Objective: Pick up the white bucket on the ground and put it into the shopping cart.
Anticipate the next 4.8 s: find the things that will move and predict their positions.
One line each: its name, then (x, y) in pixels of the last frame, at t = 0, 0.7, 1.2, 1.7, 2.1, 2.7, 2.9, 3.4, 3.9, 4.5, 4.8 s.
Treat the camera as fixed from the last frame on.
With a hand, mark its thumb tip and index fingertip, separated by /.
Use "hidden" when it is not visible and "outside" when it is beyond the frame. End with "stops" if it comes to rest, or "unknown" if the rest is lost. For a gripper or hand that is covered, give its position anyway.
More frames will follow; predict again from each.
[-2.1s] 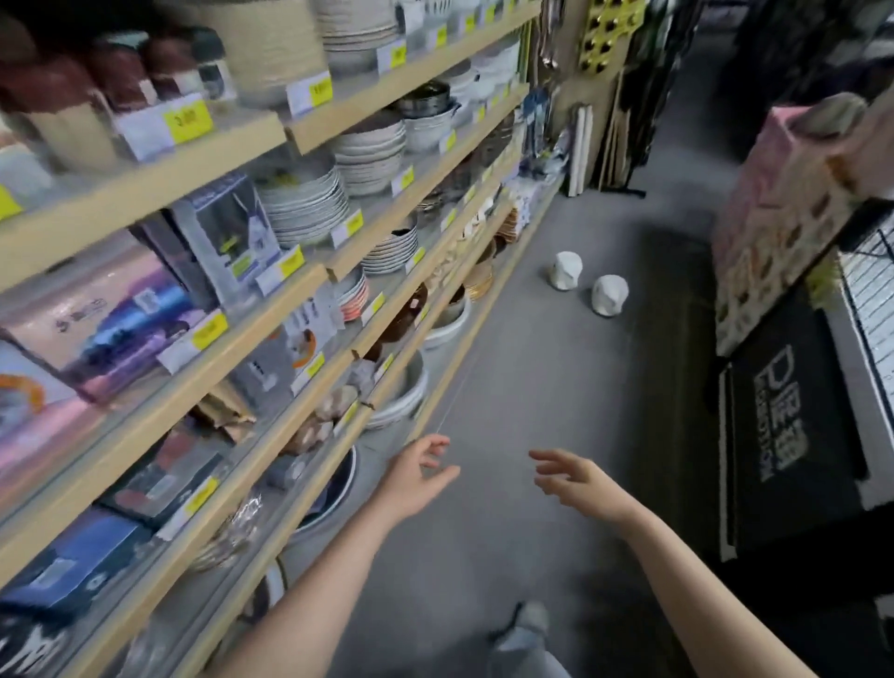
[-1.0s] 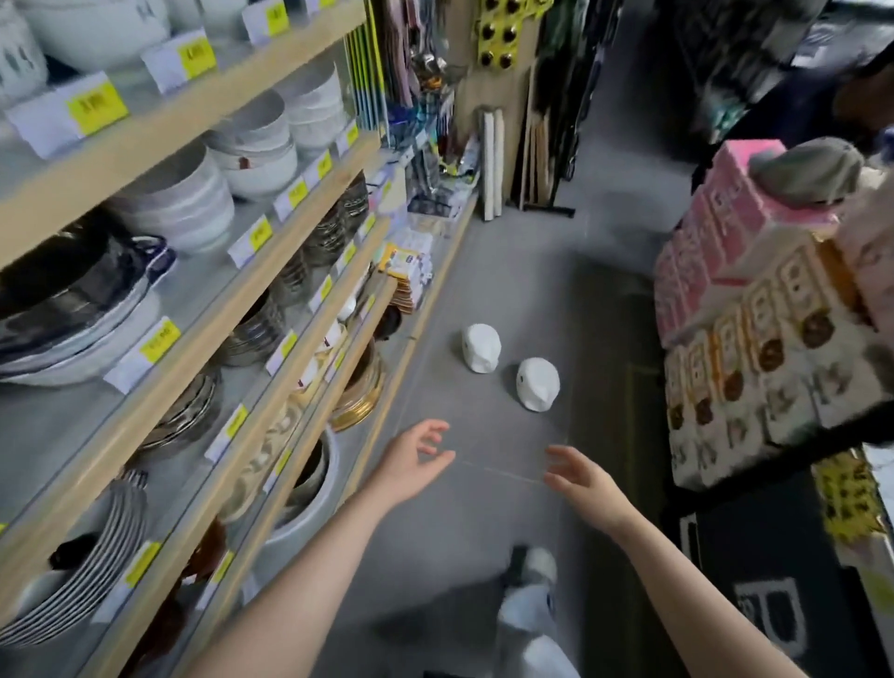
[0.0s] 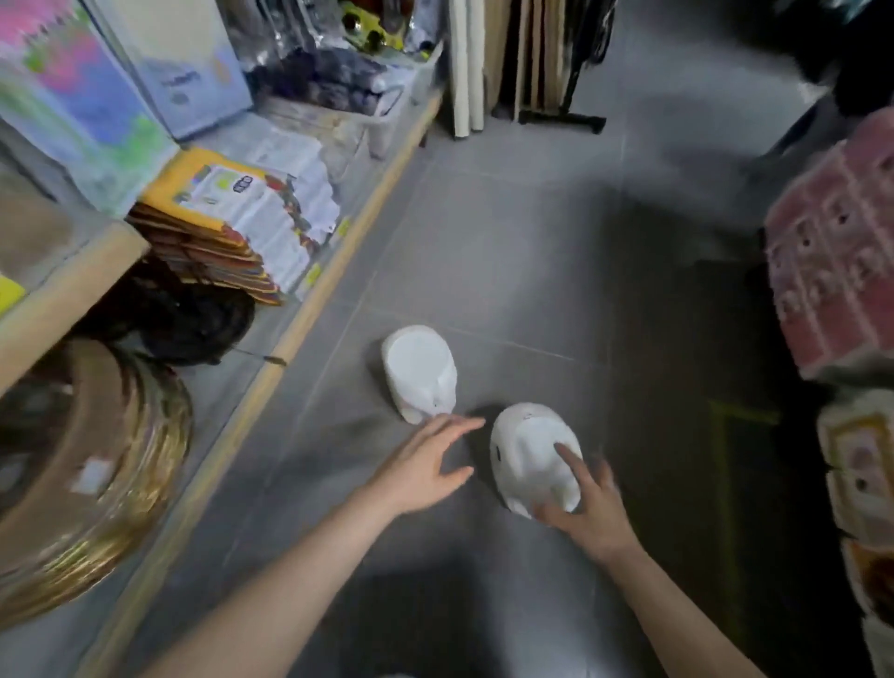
white plastic bucket with handle: (534, 460) (541, 489) (508, 478) (155, 357) hidden hidden hidden hidden hidden hidden hidden
left hand: (469, 466)/(479, 419) (515, 527)/(528, 457) (503, 458)/(482, 391) unknown
right hand: (526, 499)/(553, 439) (541, 537)/(564, 476) (532, 449)/(543, 399) unknown

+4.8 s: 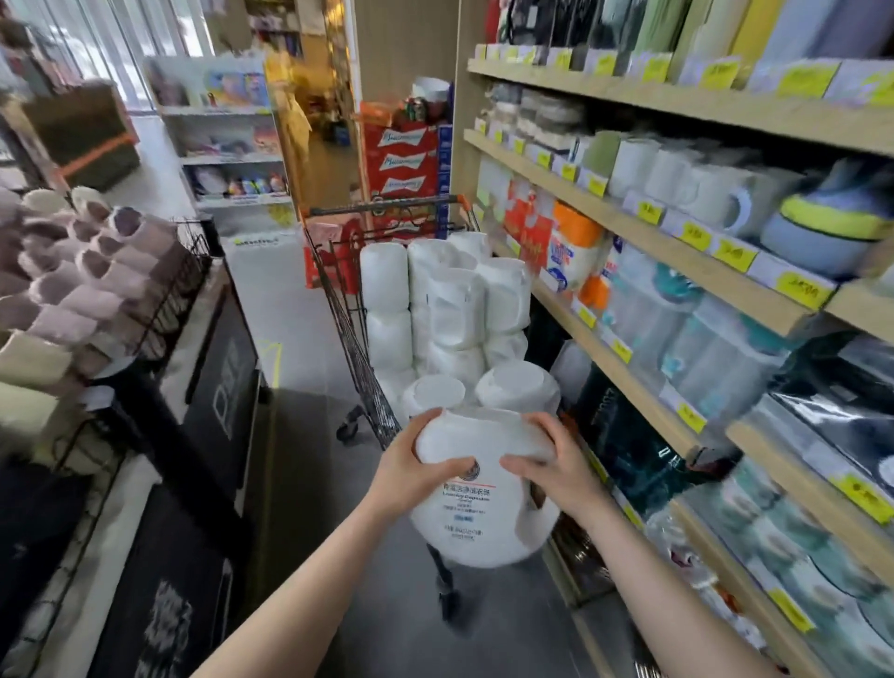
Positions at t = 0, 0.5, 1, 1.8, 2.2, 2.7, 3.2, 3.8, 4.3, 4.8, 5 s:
white plastic bucket with handle: (483, 485) (516, 346) (523, 335) (518, 340) (512, 340) (512, 340) hidden hidden hidden hidden hidden
left hand: (472, 463)/(446, 409) (513, 327)/(485, 290) (535, 331)/(494, 299) (521, 319)/(488, 298) (519, 285)/(509, 273) (556, 344)/(565, 330) outside unknown
right hand: (498, 459)/(515, 418) (529, 328)/(538, 294) (545, 332)/(544, 300) (540, 322)/(538, 300) (557, 304)/(563, 286) (588, 380)/(603, 361) outside unknown

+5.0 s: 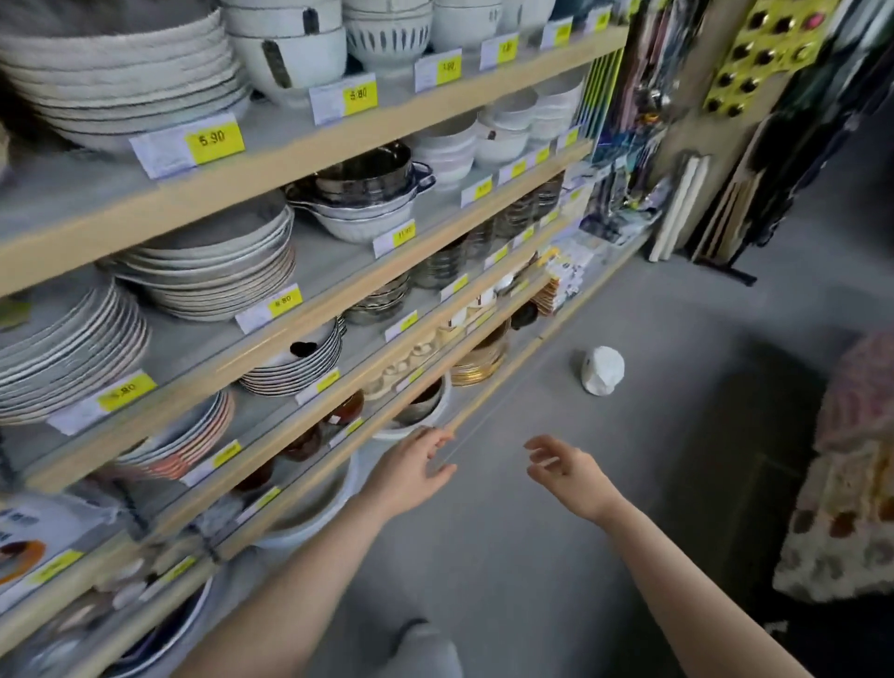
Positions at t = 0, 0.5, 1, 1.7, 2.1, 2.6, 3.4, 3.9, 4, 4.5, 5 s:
white plastic bucket with handle: (602, 370) (602, 370) (602, 370) (602, 370) (591, 367) (576, 366) (570, 377) (594, 307) (600, 288) (634, 262) (623, 356)
left hand: (455, 461)/(454, 432) (538, 321)/(533, 306) (618, 306)/(604, 291) (613, 338)/(607, 327) (594, 365)/(585, 351) (584, 365)/(576, 351) (566, 356)/(558, 350) (583, 282)/(573, 277) (590, 260)/(581, 254) (630, 230)/(605, 234) (645, 343)/(599, 360)
right hand: (531, 467)/(525, 449) (598, 337)/(593, 327) (682, 303)/(673, 290) (639, 345)/(626, 321) (604, 371)/(597, 348) (590, 365)/(581, 345) (583, 360)/(573, 352) (605, 285)/(594, 275) (611, 264)/(600, 254) (643, 218)/(616, 212) (639, 310)/(592, 305)

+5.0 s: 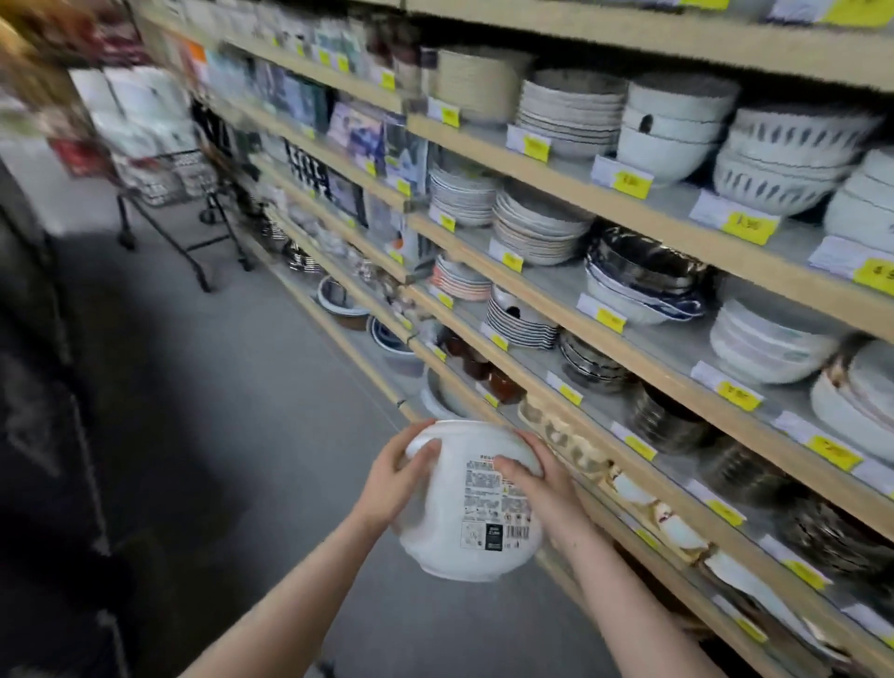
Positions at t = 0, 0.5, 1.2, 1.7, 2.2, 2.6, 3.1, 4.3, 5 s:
white plastic bucket with handle: (469, 499) (216, 333) (139, 200) (84, 141) (88, 104) (78, 88) (89, 75) stops
left hand: (439, 440)/(440, 422) (196, 297)/(195, 286) (116, 173)/(111, 174) (68, 119)/(64, 117) (77, 88)/(71, 85) (71, 76)/(72, 74) (84, 77)/(95, 70) (81, 82)/(101, 65) (116, 68)/(126, 63)
right hand: (491, 458)/(506, 427) (236, 302)/(258, 282) (146, 183)/(157, 177) (96, 129)/(110, 124) (94, 94)/(109, 90) (80, 77)/(104, 81) (91, 78)/(105, 63) (94, 92)/(112, 79) (116, 90)/(133, 89)

